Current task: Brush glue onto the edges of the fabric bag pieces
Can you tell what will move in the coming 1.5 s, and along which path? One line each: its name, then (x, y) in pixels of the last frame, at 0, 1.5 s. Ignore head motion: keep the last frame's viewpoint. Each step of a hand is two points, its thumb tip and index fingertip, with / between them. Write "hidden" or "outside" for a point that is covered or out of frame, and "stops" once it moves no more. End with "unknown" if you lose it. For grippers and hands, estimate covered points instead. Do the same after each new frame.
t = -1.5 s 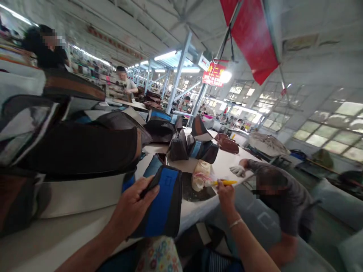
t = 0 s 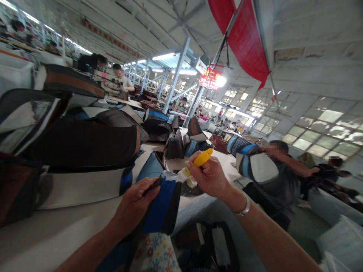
yellow glue brush: (194, 165) (179, 161)
left hand: (160, 187)/(162, 180) (159, 203)/(167, 196)
right hand: (187, 164)/(188, 171) (171, 164)/(178, 173)

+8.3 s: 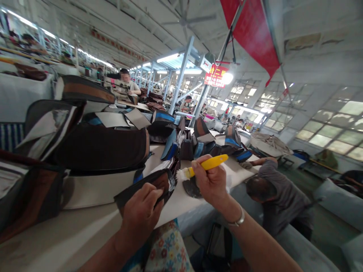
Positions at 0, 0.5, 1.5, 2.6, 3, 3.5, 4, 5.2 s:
yellow glue brush: (202, 167) (184, 167) (176, 187) (208, 179) (209, 188) (216, 169) (186, 164) (213, 173)
dark bag piece with brown and light blue stripes: (147, 189) (145, 191) (143, 192) (156, 183) (158, 187) (152, 211) (152, 220) (145, 196)
left hand: (160, 196)/(164, 194) (161, 202)/(166, 199) (162, 205)/(165, 203) (161, 200)/(163, 184) (164, 183)/(163, 177) (147, 176)/(146, 166) (147, 181)/(149, 170) (152, 230)/(164, 217)
right hand: (191, 165)/(191, 171) (180, 165)/(182, 172) (169, 189)/(171, 192) (206, 178)/(204, 178) (207, 188)/(205, 186) (212, 168)/(210, 170) (175, 165)/(171, 165) (207, 168)/(206, 174)

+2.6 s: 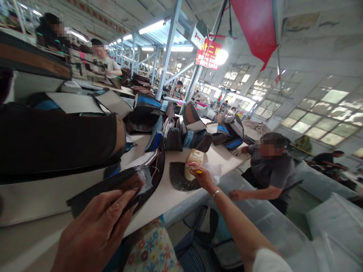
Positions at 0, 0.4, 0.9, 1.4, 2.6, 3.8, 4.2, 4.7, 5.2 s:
yellow glue brush: (197, 172) (198, 181) (205, 163) (140, 178) (197, 179) (221, 175) (229, 206) (231, 214) (238, 206)
dark bag piece with brown and light blue stripes: (122, 189) (120, 198) (100, 244) (91, 267) (105, 209) (93, 259) (152, 210) (144, 215) (135, 223)
left hand: (129, 211)/(132, 190) (128, 193)/(131, 182) (86, 191)/(97, 171) (78, 204)/(99, 178) (113, 255)/(131, 236) (89, 205)/(95, 197) (159, 155)/(157, 154) unknown
right hand: (194, 171)/(192, 171) (195, 181)/(193, 180) (200, 163)/(197, 165) (117, 181)/(104, 184) (187, 173)/(186, 181) (222, 160)/(221, 170) (232, 193)/(233, 200) (236, 206)/(235, 211) (243, 196)/(241, 202)

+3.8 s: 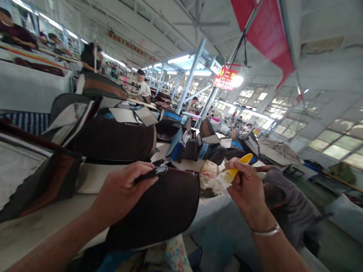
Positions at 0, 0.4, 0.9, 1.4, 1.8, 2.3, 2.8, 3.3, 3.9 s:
yellow glue brush: (234, 171) (240, 203) (242, 216) (248, 209) (220, 169) (201, 168) (210, 175) (201, 173) (185, 191)
dark bag piece with brown and light blue stripes: (156, 206) (177, 198) (173, 199) (169, 200) (164, 201) (161, 200) (160, 202) (161, 200) (156, 198)
left hand: (154, 175)/(155, 173) (184, 157)/(182, 156) unknown
right hand: (235, 161)/(233, 168) (243, 193)/(243, 198) (246, 209)/(246, 214) (253, 200)/(251, 206) (223, 160)/(222, 166) (201, 163)/(200, 170) (202, 173)/(203, 181) (195, 172)/(197, 179) (182, 190)/(185, 193)

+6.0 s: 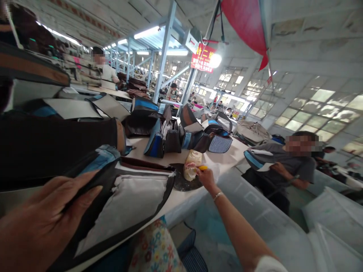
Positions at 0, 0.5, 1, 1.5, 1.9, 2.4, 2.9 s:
yellow glue brush: (200, 168) (197, 176) (201, 176) (153, 170) (146, 169) (165, 166) (138, 163)
dark bag piece with brown and light blue stripes: hidden hidden (122, 216) (119, 230) (119, 227) (118, 234) (120, 238)
right hand: (196, 168)/(196, 169) (194, 176)/(191, 173) (198, 171)/(196, 175) (146, 168)/(143, 169) (142, 169)/(136, 169) (149, 168)/(143, 171) (133, 158)/(135, 164)

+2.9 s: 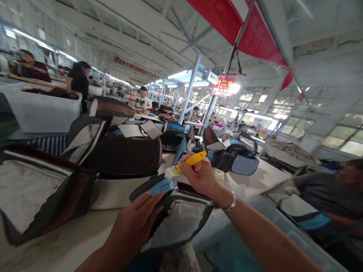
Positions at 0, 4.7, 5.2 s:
dark bag piece with brown and light blue stripes: (172, 214) (202, 137) (202, 137)
dark bag piece with brown stripe and white lining: hidden (168, 130) (170, 106)
left hand: (159, 207)/(164, 195) (170, 125)/(166, 124) (171, 100)/(162, 102)

